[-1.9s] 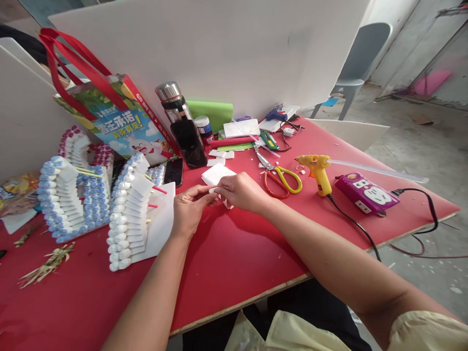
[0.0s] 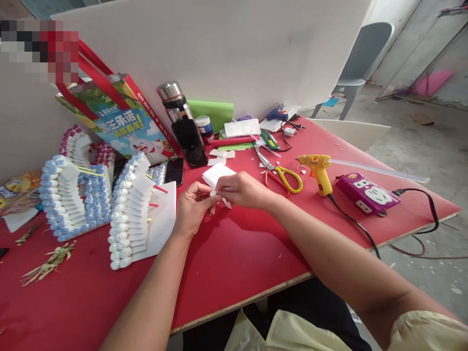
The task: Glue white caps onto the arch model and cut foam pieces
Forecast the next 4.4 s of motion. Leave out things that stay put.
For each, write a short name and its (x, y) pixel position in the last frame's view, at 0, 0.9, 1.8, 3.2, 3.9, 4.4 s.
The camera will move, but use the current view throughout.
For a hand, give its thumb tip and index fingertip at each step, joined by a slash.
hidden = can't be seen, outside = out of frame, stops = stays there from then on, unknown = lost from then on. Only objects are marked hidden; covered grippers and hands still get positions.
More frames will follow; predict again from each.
small white paper cap piece: (214, 194) (214, 187) (216, 187) (217, 186) (221, 185) (221, 189)
left hand: (221, 197)/(211, 194) (217, 189)/(220, 181) (217, 188)/(219, 183) (216, 190)/(217, 181) (215, 188)/(218, 181) (216, 190)/(221, 183)
right hand: (221, 194)/(219, 198) (215, 186)/(221, 194) (220, 189)/(223, 193) (220, 188)/(222, 191) (225, 162)/(223, 183) (219, 183)/(219, 191)

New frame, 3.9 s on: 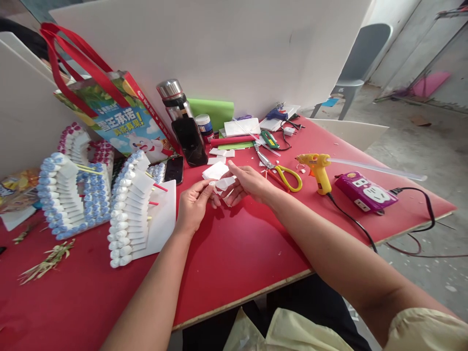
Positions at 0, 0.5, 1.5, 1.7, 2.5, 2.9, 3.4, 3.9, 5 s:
small white paper cap piece: (221, 183) (221, 188) (217, 191) (217, 193) (216, 188) stops
left hand: (215, 186)/(218, 179) (216, 188)/(221, 181) (215, 190)/(218, 194) (215, 191)/(217, 193) (217, 189)/(221, 188) (217, 187)/(220, 184) (222, 193)/(219, 189) (219, 189)/(216, 184) (220, 192)/(216, 186)
right hand: (225, 161)/(223, 181) (219, 181)/(219, 189) (228, 190)/(215, 192) (229, 188)/(221, 192) (218, 190)/(220, 197) (220, 188)/(223, 194) (225, 190)/(222, 195) (220, 187)/(223, 191) (223, 190)/(222, 198)

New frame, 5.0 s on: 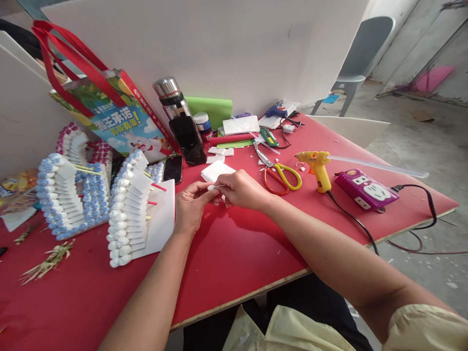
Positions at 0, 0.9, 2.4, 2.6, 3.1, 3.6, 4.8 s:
small white paper cap piece: (213, 188) (221, 188) (215, 196) (216, 199) (214, 197) (215, 195) (217, 192)
left hand: (218, 191)/(214, 186) (218, 188)/(221, 182) (214, 194)/(218, 193) (215, 196)/(219, 195) (212, 194)/(215, 194) (212, 194)/(216, 194) (218, 191)/(219, 192)
right hand: (221, 189)/(220, 197) (221, 176)/(219, 187) (223, 193)/(215, 195) (227, 195)/(217, 200) (221, 196)/(221, 197) (223, 193)/(217, 194) (216, 187)/(222, 194)

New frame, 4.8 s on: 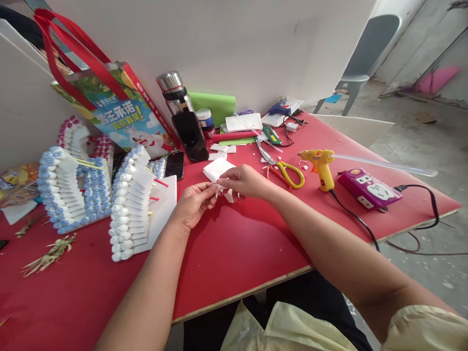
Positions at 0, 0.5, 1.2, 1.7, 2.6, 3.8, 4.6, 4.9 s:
left hand: (221, 187)/(222, 188) (221, 184)/(221, 182) (219, 182)/(215, 178) (223, 186)/(219, 177) (225, 187)/(226, 178) (217, 183)/(218, 184) stops
right hand: (219, 183)/(224, 191) (224, 183)/(228, 192) (222, 182)/(224, 193) (224, 184)/(228, 194) (230, 184)/(234, 194) (233, 162)/(249, 172) (237, 168)/(241, 168) (233, 152)/(248, 162)

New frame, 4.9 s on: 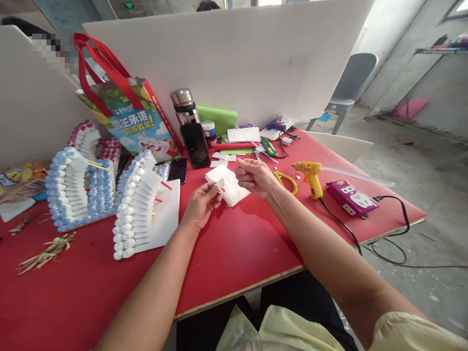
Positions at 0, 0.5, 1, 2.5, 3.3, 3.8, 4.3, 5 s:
yellow hot glue gun: (312, 175) (312, 175) (307, 171) (244, 177) stops
right hand: (237, 160)/(249, 169) (259, 190)/(278, 201) (299, 181)/(306, 187) (239, 185)/(246, 198) (239, 187)/(250, 199) stops

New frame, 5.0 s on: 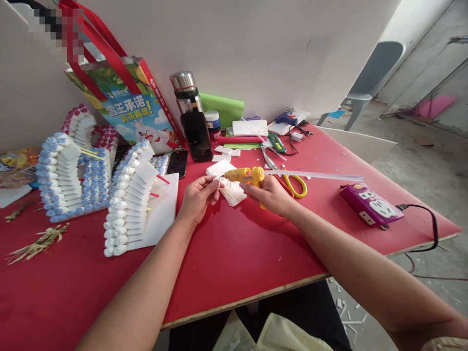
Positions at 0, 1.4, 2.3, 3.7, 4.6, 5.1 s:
yellow hot glue gun: (250, 176) (254, 173) (253, 174) (251, 177) (253, 174) (258, 169)
right hand: (243, 185)/(255, 198) (245, 181)/(257, 196) (245, 181)/(258, 196) (243, 186)/(253, 198) (245, 183)/(257, 196) (249, 177)/(257, 191)

